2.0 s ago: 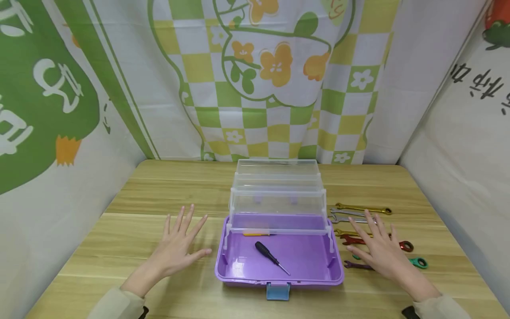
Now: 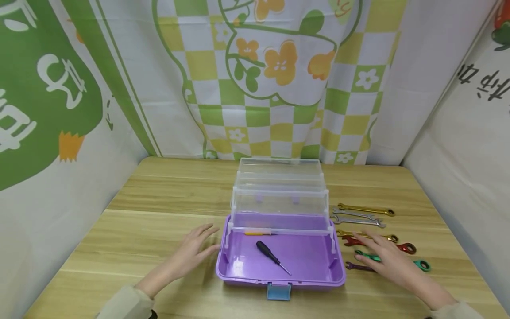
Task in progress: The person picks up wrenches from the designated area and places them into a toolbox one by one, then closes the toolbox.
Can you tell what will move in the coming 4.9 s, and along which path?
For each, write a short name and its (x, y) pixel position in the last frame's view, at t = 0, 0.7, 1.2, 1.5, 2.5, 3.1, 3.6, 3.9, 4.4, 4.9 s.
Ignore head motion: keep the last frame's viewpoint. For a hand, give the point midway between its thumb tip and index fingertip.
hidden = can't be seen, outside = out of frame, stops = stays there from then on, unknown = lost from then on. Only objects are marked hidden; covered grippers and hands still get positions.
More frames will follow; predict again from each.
purple wrench: (367, 269) (367, 269) (367, 269) (369, 268) (368, 271) (367, 259) (366, 239) (359, 230) (342, 217) (321, 210)
right hand: (346, 242) (352, 254) (356, 263) (356, 266) (356, 270) (357, 259) (358, 238) (351, 229) (334, 217) (312, 210)

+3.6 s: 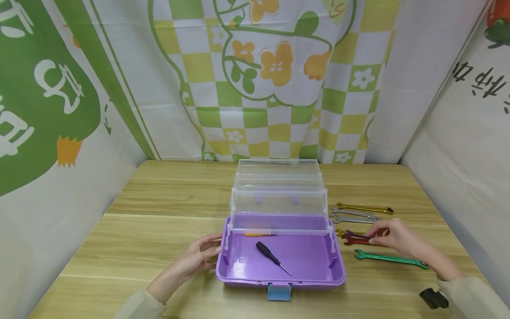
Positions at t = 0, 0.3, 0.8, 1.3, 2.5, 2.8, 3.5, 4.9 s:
purple wrench: (365, 237) (358, 228) (341, 216) (320, 209) (279, 211) stops
right hand: (357, 237) (350, 228) (333, 216) (311, 209) (272, 210) stops

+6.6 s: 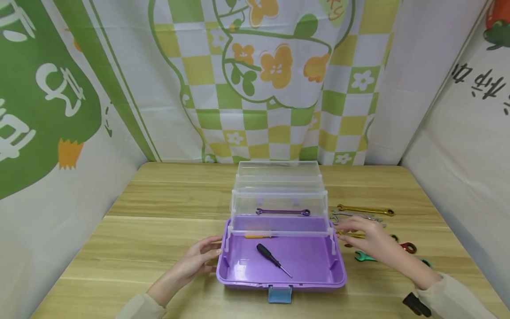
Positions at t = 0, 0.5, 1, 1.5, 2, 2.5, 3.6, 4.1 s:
right hand: (330, 231) (348, 240) (358, 247) (362, 252) (364, 255) (365, 257) stops

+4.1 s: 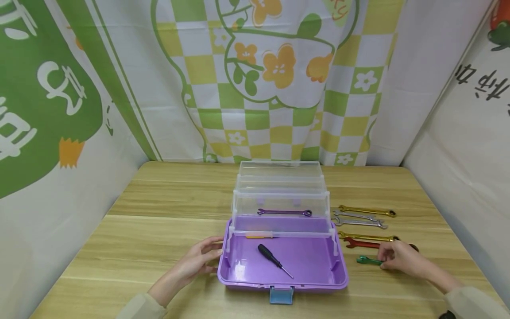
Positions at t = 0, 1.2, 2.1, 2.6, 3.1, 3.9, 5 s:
green wrench: (380, 263) (377, 246) (357, 218) (333, 212) (312, 206) (286, 211) (279, 219)
right hand: (367, 261) (367, 247) (346, 220) (325, 213) (305, 206) (280, 211) (271, 219)

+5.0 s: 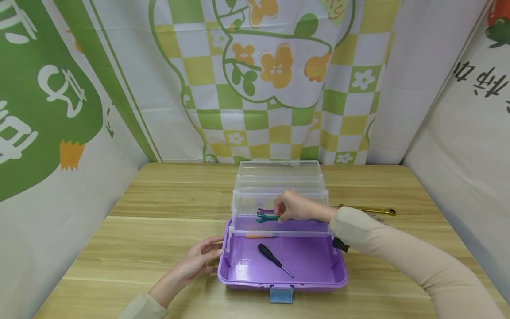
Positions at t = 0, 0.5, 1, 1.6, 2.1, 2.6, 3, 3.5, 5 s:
green wrench: (277, 218) (277, 219) (277, 218) (278, 218) (278, 219) (280, 218) (289, 217) stops
right hand: (271, 218) (270, 219) (270, 219) (269, 218) (269, 218) (270, 216) (273, 215) (286, 210) (346, 228)

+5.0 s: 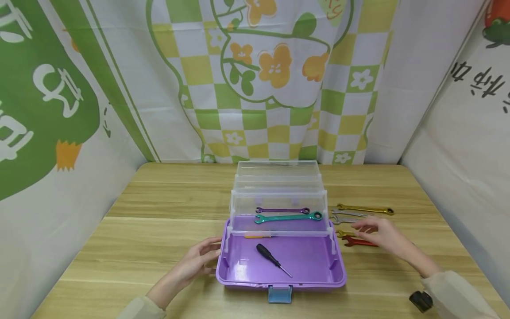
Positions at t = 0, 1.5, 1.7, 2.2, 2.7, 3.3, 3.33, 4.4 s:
red wrench: (370, 244) (371, 243) (372, 243) (368, 243) (366, 243) (364, 246) (364, 246) (361, 233)
right hand: (345, 228) (351, 242) (351, 241) (351, 241) (350, 241) (352, 245) (352, 245) (352, 233)

